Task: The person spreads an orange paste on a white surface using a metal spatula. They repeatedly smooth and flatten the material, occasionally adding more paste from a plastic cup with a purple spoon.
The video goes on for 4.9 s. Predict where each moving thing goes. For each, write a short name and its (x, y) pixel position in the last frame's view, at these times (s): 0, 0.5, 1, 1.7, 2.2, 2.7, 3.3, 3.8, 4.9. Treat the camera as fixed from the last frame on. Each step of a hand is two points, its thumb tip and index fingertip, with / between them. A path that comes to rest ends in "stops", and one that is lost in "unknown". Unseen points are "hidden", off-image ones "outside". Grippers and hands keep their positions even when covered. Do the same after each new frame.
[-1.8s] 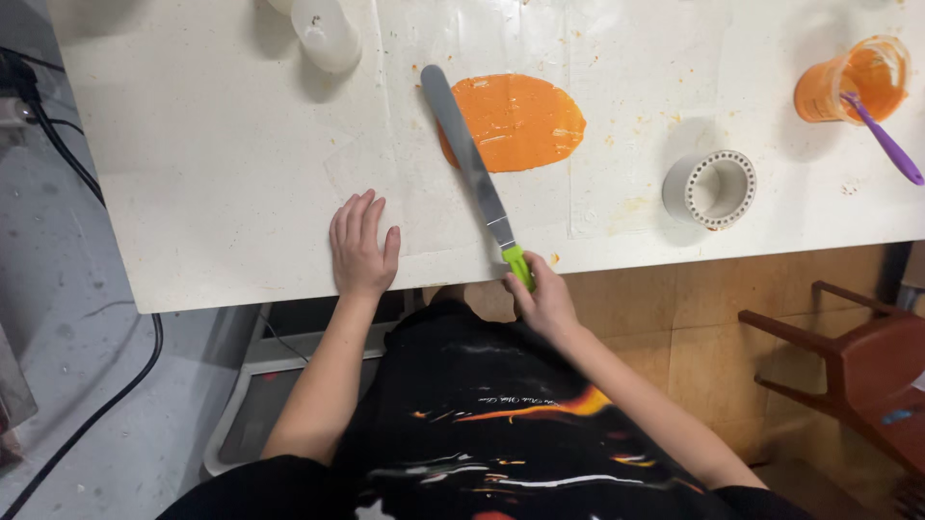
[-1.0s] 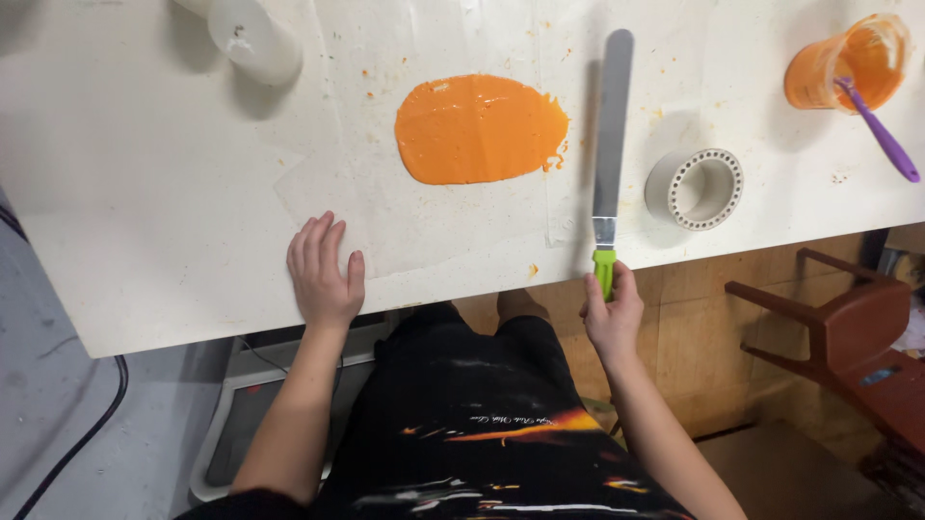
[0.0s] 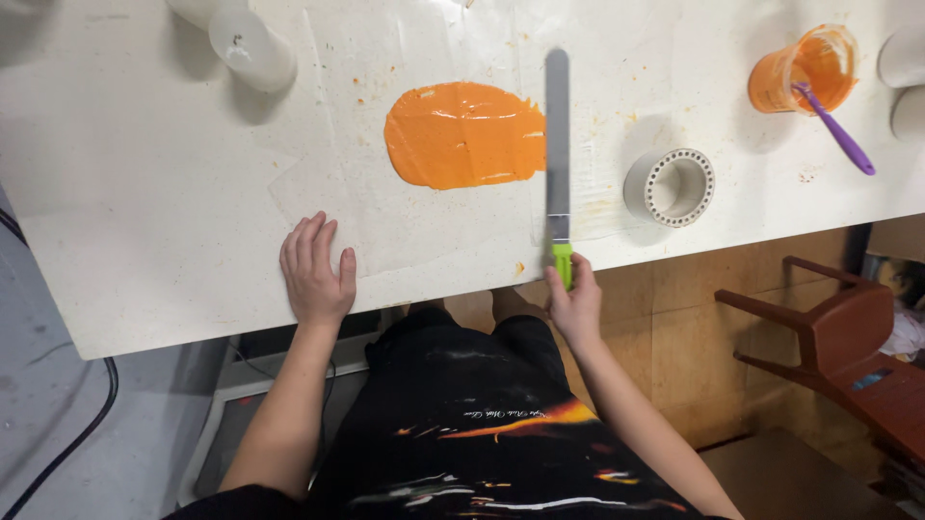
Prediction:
metal offset spatula with green handle: (558, 176) (469, 189) (478, 208) (577, 186) (572, 196) (577, 185) (582, 163) (540, 153) (417, 207)
left hand: (350, 249)/(332, 224) (351, 249)/(333, 224) (351, 250)/(332, 224) (351, 250)/(332, 222) (354, 249)/(335, 221) (355, 248)/(337, 219) (452, 258)/(434, 233) (394, 304)/(374, 285) (356, 253)/(337, 230)
right hand: (547, 267)/(563, 252) (498, 288)/(509, 266) (495, 302)/(506, 284) (564, 280)/(578, 262) (566, 277)/(581, 260) (588, 283)/(589, 265) (618, 254)/(609, 230) (590, 235)/(589, 215) (456, 289)/(469, 278)

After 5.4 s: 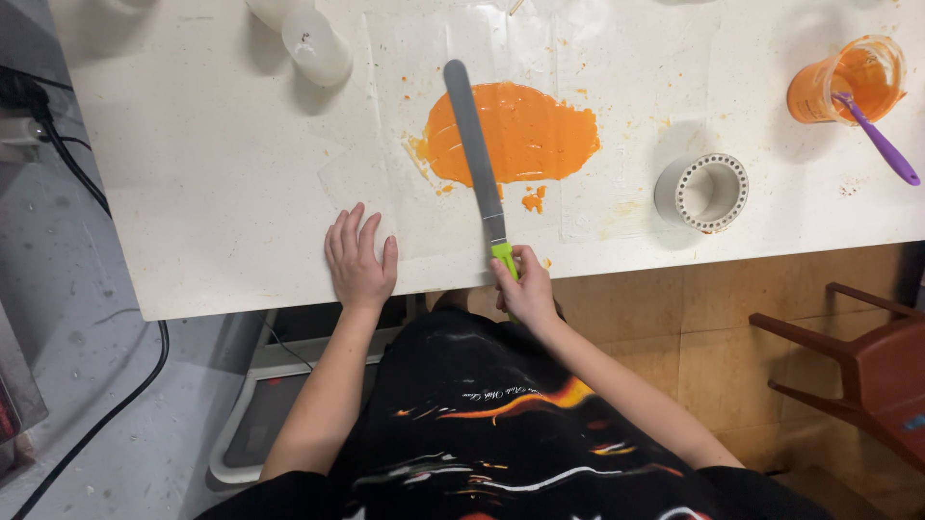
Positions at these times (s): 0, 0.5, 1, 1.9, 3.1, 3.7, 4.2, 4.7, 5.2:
metal offset spatula with green handle: (483, 176) (552, 179) (585, 174) (606, 174) (611, 185) (646, 227) (664, 242) (634, 213) (599, 250)
left hand: (392, 240)/(377, 217) (392, 240)/(377, 217) (393, 239)/(378, 216) (393, 238)/(377, 215) (590, 187)/(601, 207) (579, 105)/(630, 160) (599, 113)/(594, 164) (577, 158)/(574, 159) (477, 207)/(487, 201)
right hand: (491, 260)/(500, 256) (541, 247)/(547, 246) (568, 250)/(576, 247) (591, 252)/(595, 250) (627, 261)/(625, 259) (689, 312)/(680, 303) (704, 333)/(700, 318) (647, 291)/(649, 282) (635, 320)/(639, 304)

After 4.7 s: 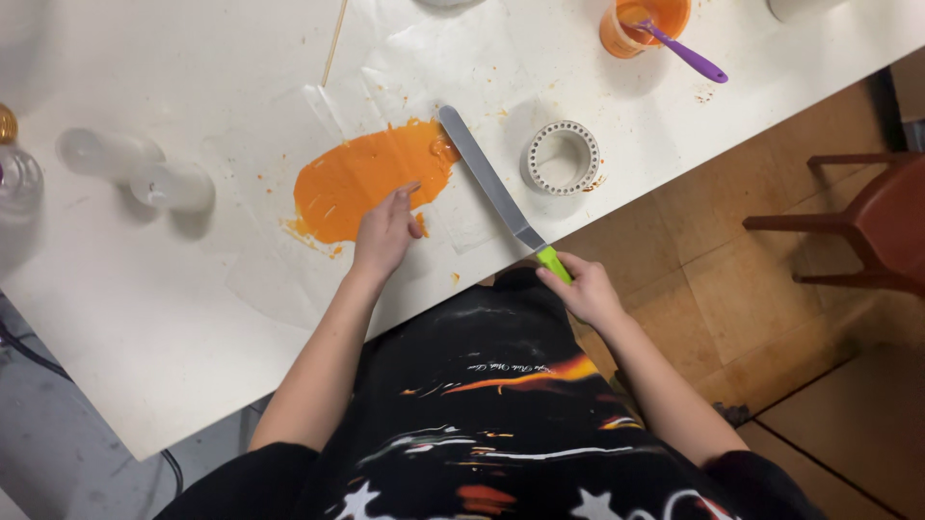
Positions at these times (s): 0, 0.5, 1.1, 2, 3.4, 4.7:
metal offset spatula with green handle: (504, 205) (499, 245) (488, 249) (475, 269) (395, 172) (395, 176)
left hand: (404, 191)/(419, 186) (345, 265)/(366, 250) (352, 278)/(372, 262) (319, 311)/(343, 291) (284, 306)/(307, 291) (307, 290)/(292, 293)
right hand: (541, 270)/(547, 259) (553, 297)/(556, 279) (538, 303)/(541, 283) (534, 321)/(533, 300) (476, 215)/(479, 199) (464, 161)/(477, 142)

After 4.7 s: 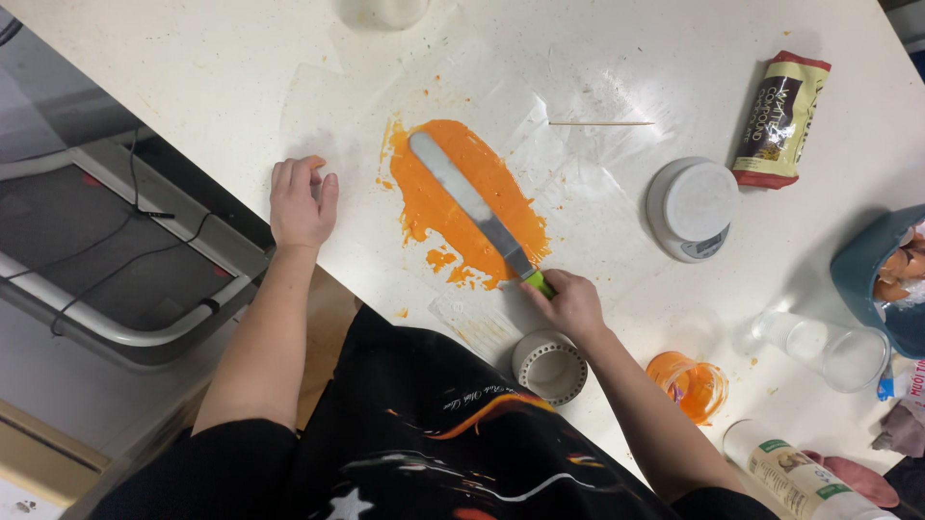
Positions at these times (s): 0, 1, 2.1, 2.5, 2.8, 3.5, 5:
metal offset spatula with green handle: (484, 218) (514, 199) (556, 218) (543, 223) (540, 206) (465, 252) (525, 309)
right hand: (523, 285)/(542, 288) (553, 266)/(573, 273) (588, 289)/(605, 293) (568, 302)/(589, 314) (556, 281)/(572, 261) (526, 309)/(529, 284) (601, 342)/(592, 317)

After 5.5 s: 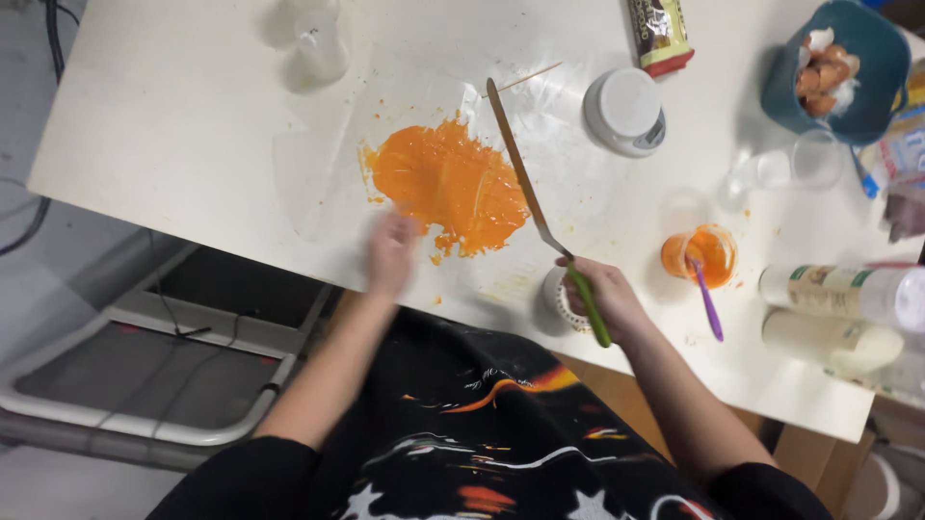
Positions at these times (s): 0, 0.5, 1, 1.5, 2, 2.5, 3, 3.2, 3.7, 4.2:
metal offset spatula with green handle: (538, 217) (480, 236) (541, 323) (493, 286) (479, 290) (501, 288) (595, 255) (609, 227) (600, 232) (600, 232)
purple silicone spoon: (705, 293) (705, 293) (705, 293) (705, 293) (705, 293) (705, 293) (705, 293) (705, 293) (705, 293) (741, 291)
left hand: (417, 219)/(415, 221) (443, 217)/(502, 250) (440, 175)/(462, 223) (448, 221)/(432, 239) (430, 178)/(460, 219) (421, 183)/(457, 224) (418, 232)/(420, 216) (428, 236)/(429, 221) (552, 267)/(546, 246) (700, 241)/(667, 227)
right hand: (576, 262)/(557, 265) (522, 314)/(528, 302) (564, 397)/(579, 378) (513, 360)/(529, 343) (496, 370)/(511, 352) (507, 365)/(524, 349) (597, 331)/(612, 322) (629, 284)/(644, 270) (644, 317)/(660, 302) (751, 299)/(746, 294)

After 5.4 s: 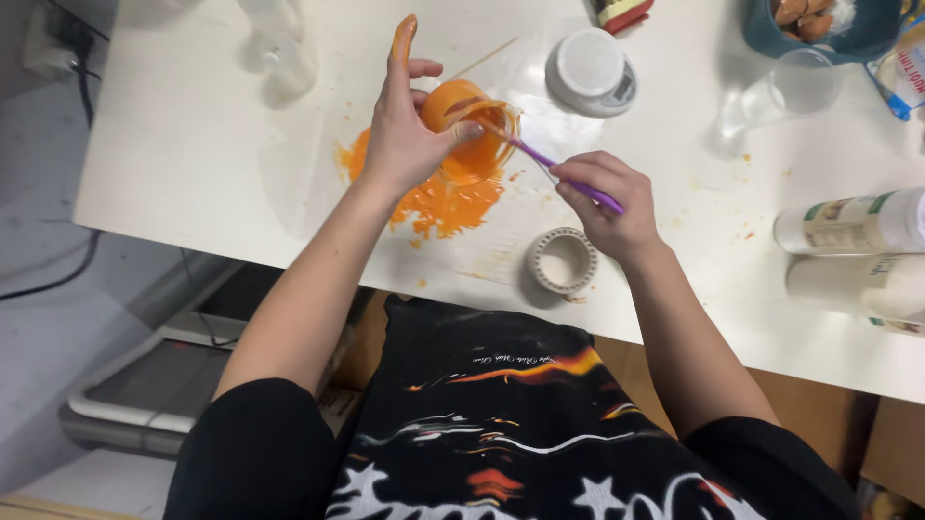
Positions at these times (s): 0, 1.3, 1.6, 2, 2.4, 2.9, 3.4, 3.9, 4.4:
plastic cup of orange paste: (468, 127) (430, 113) (428, 107) (405, 130) (385, 118) (407, 101) (414, 141) (399, 101) (422, 124)
purple silicone spoon: (542, 159) (451, 212) (478, 204) (507, 207) (507, 197) (456, 186) (467, 174) (477, 217) (514, 217)
left hand: (487, 131)/(409, 19) (442, 168)/(418, 31) (448, 158)/(402, 23) (394, 102)/(342, 60) (378, 99)/(323, 54) (416, 100)/(351, 36) (400, 107)/(363, 85) (372, 76)/(331, 62) (394, 94)/(353, 68)
right hand: (557, 186)/(555, 171) (449, 243)/(444, 227) (475, 232)/(480, 219) (537, 227)/(534, 218) (523, 210)/(524, 204) (458, 199)/(460, 191) (474, 204)/(473, 191) (475, 247)/(471, 233) (544, 237)/(537, 228)

